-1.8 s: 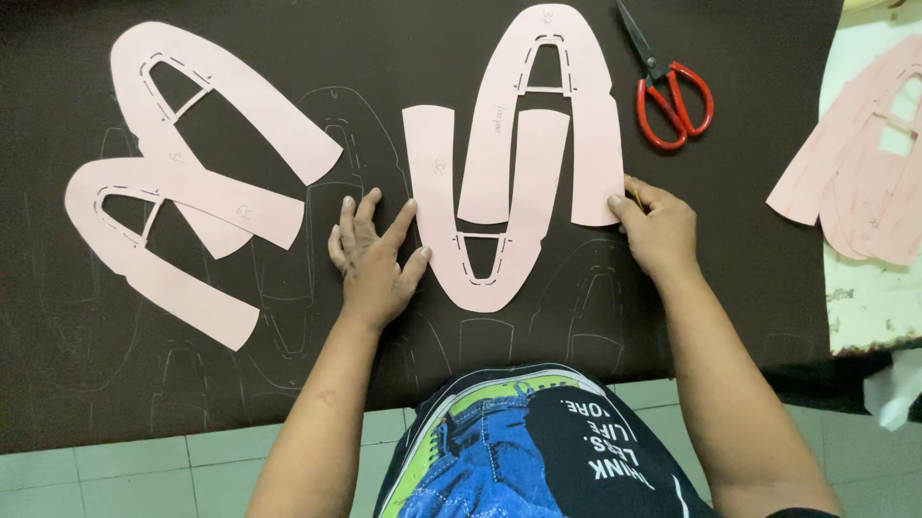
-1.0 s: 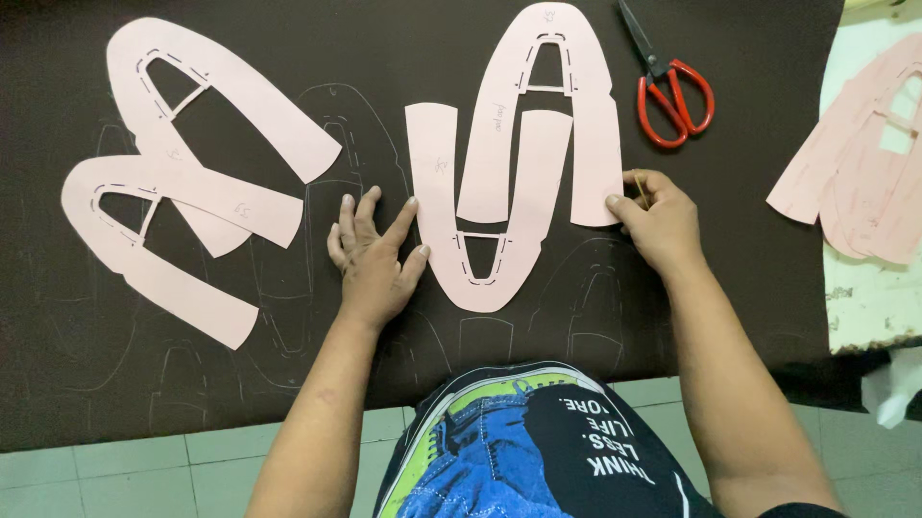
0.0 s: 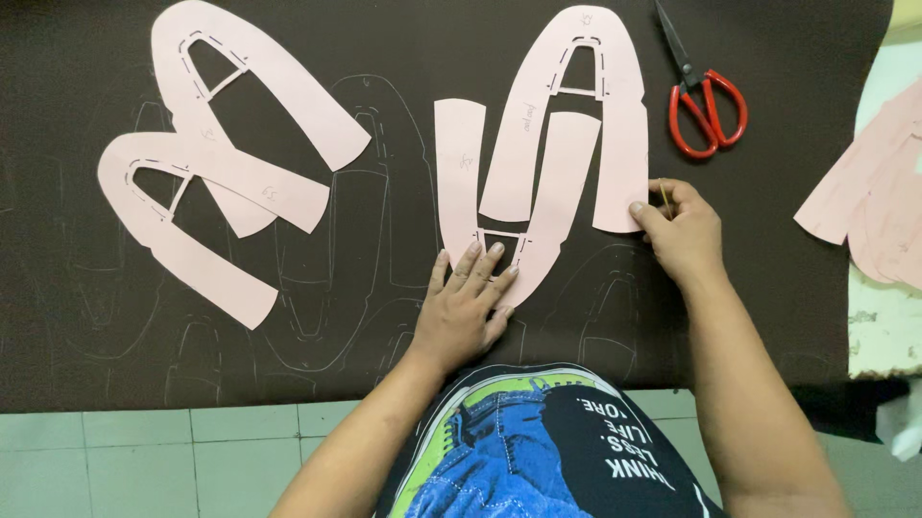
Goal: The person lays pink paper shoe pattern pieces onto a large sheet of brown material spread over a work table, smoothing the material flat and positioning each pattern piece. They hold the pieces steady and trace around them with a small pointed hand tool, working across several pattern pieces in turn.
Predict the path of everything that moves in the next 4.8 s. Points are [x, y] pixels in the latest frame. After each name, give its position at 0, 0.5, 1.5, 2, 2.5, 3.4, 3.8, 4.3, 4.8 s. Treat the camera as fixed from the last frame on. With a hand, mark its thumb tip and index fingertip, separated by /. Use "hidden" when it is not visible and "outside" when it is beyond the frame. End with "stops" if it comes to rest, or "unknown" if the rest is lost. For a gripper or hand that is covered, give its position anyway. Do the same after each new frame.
thin yellow tracing tool: [664, 197] [617, 227] [627, 229] [624, 227] [658, 187] [665, 176] stops
left hand: [509, 307]/[513, 268] [443, 260]/[427, 220] [447, 257]/[441, 212] [448, 254]/[439, 210] [471, 274]/[451, 215] [469, 272]/[448, 210] [468, 273]/[446, 212] [468, 273]/[438, 206] [468, 272]/[443, 205]
right hand: [636, 207]/[647, 191] [590, 235]/[592, 222] [592, 237]/[591, 222] [589, 234]/[589, 217] [606, 208]/[660, 179] [635, 181]/[643, 176] [632, 185]/[643, 180] stops

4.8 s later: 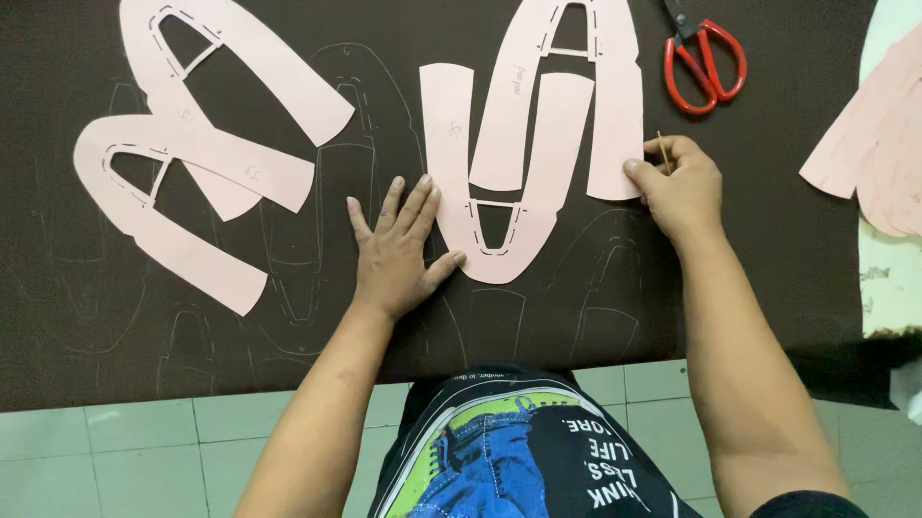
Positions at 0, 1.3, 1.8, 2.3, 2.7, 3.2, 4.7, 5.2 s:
thin yellow tracing tool: [664, 151] [605, 218] [620, 209] [647, 149] [656, 145] stops
left hand: [463, 257]/[434, 189] [441, 246]/[424, 193] [451, 255]/[443, 208] stops
right hand: [629, 163]/[643, 152] [570, 226]/[569, 206] [590, 208]/[593, 197] [601, 173]/[647, 146] [621, 159]/[646, 138] stops

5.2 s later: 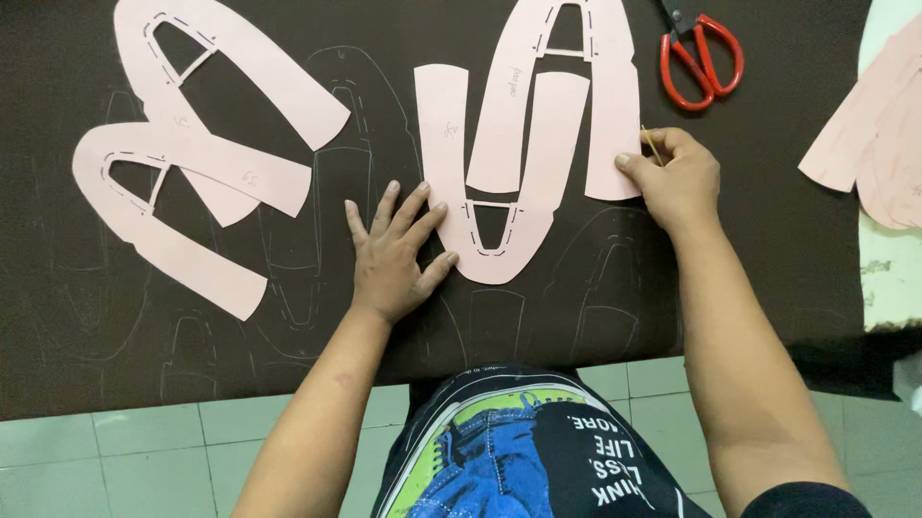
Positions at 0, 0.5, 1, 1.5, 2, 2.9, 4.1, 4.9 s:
thin yellow tracing tool: [653, 145] [652, 150] [651, 149] [665, 145] [588, 205] [587, 192] [490, 164] [483, 161]
pink U-shaped shoe pattern: [540, 189] [539, 189] [540, 189] [539, 187] [543, 184] [545, 186] [523, 198] [523, 198]
left hand: [455, 258]/[441, 211] [456, 257]/[442, 211] [456, 256]/[443, 208] [452, 249]/[439, 198] [456, 247]/[434, 190] [460, 250]/[454, 206] [501, 237]/[464, 203] [520, 233]/[490, 201]
right hand: [620, 158]/[639, 139] [618, 157]/[636, 137] [617, 158]/[637, 140] [638, 141]/[652, 128] [562, 214]/[573, 174] [586, 201]/[586, 182] [500, 163]/[491, 161] [495, 154]/[495, 148]

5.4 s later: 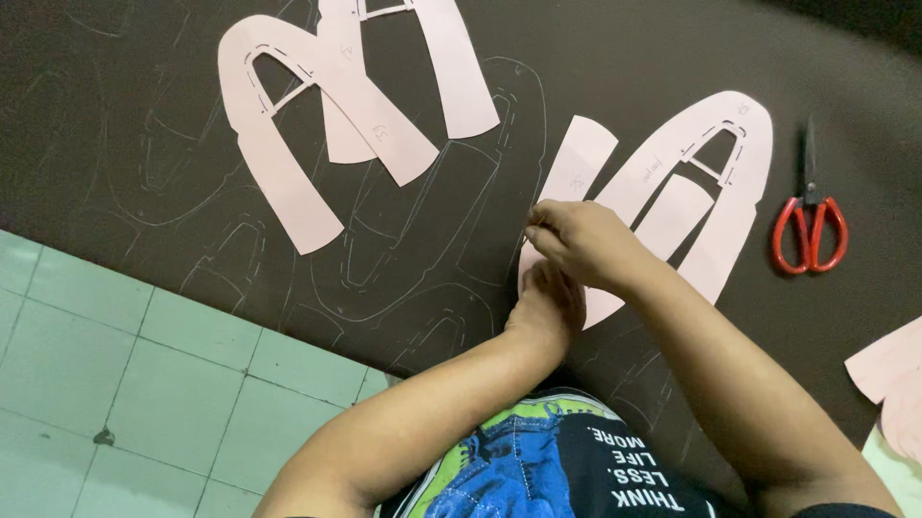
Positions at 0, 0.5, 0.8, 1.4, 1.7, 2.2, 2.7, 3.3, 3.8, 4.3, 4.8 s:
thin yellow tracing tool: [530, 223] [555, 179] [543, 205] [577, 126] [582, 121] [587, 122] [632, 149] [579, 222] [561, 263] [568, 250] [567, 264]
left hand: [554, 302]/[557, 274] [579, 262]/[554, 220] [583, 259]/[559, 214] [542, 271]/[568, 204] [558, 242]/[575, 194] [540, 254]/[571, 196] [527, 299]/[567, 198] stops
right hand: [531, 231]/[534, 224] [557, 183]/[560, 181] [547, 203]/[548, 199] [582, 122]/[587, 121] [588, 114]/[589, 111] [597, 120]/[593, 114] [638, 150]/[634, 145] [594, 221]/[592, 215] [573, 274]/[572, 261] [577, 262]/[578, 252] [577, 277]/[581, 269]

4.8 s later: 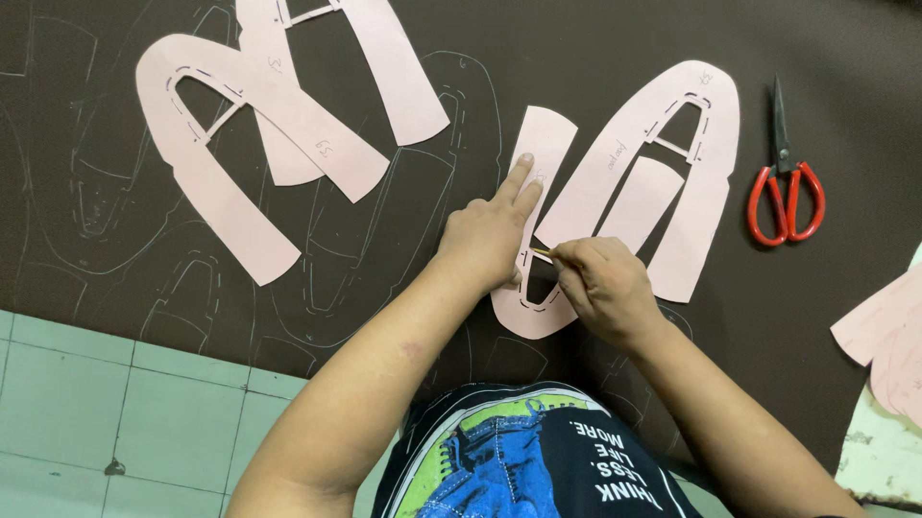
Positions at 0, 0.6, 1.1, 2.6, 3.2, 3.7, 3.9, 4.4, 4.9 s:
thin yellow tracing tool: [543, 252] [540, 258] [549, 307] [624, 261] [581, 268] [595, 246] [616, 212] [584, 268] [597, 251]
left hand: [508, 288]/[537, 180] [510, 285]/[536, 180] [504, 280]/[534, 178] [506, 265]/[512, 222] [554, 287]/[512, 229] [556, 282]/[558, 213] [553, 274]/[577, 227] [550, 281]/[537, 232] [555, 284]/[549, 241]
right hand: [555, 265]/[558, 256] [556, 278]/[553, 266] [556, 319]/[557, 308] [621, 263]/[618, 252] [584, 279]/[582, 263] [594, 253]/[596, 240] [615, 219]/[617, 208] [590, 273]/[589, 261] [596, 258]/[600, 248]

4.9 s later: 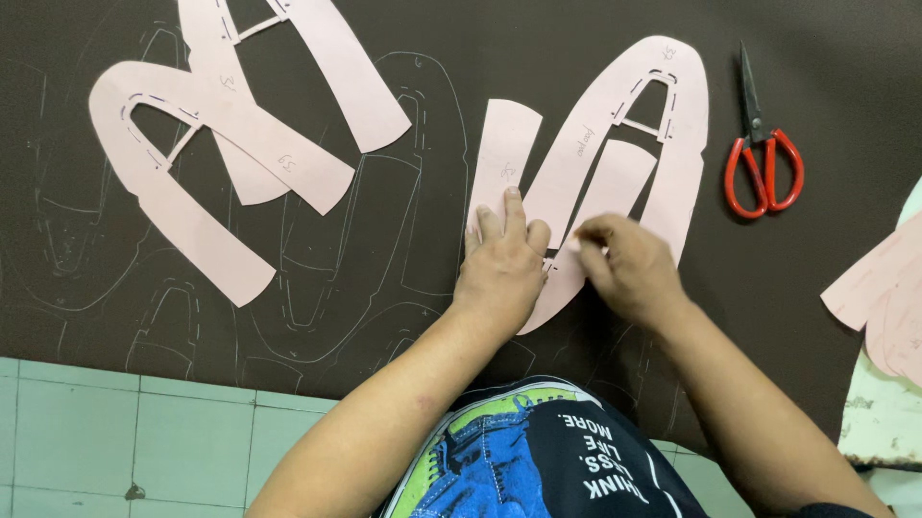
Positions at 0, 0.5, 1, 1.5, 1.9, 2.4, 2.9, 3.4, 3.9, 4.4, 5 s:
thin yellow tracing tool: [581, 236] [624, 156] [633, 140] [650, 134] [632, 141] [635, 137] [655, 141] [681, 154] [668, 180] [620, 244] [598, 275]
left hand: [543, 273]/[532, 230] [535, 268]/[578, 230] [531, 270]/[575, 230] [525, 269]/[573, 231] [523, 271]/[574, 233] [533, 270]/[574, 232] [540, 271]/[574, 229] [532, 264]/[569, 228] [521, 267]/[567, 229] [524, 259]/[566, 224] [527, 251]/[566, 219]
right hand: [580, 243]/[584, 232] [619, 165]/[616, 159] [626, 149]/[622, 141] [660, 127]/[650, 130] [619, 147]/[621, 142] [628, 140]/[628, 134] [651, 144]/[649, 139] [672, 157]/[671, 153] [658, 188]/[654, 183] [615, 249]/[613, 238] [590, 283]/[587, 271]

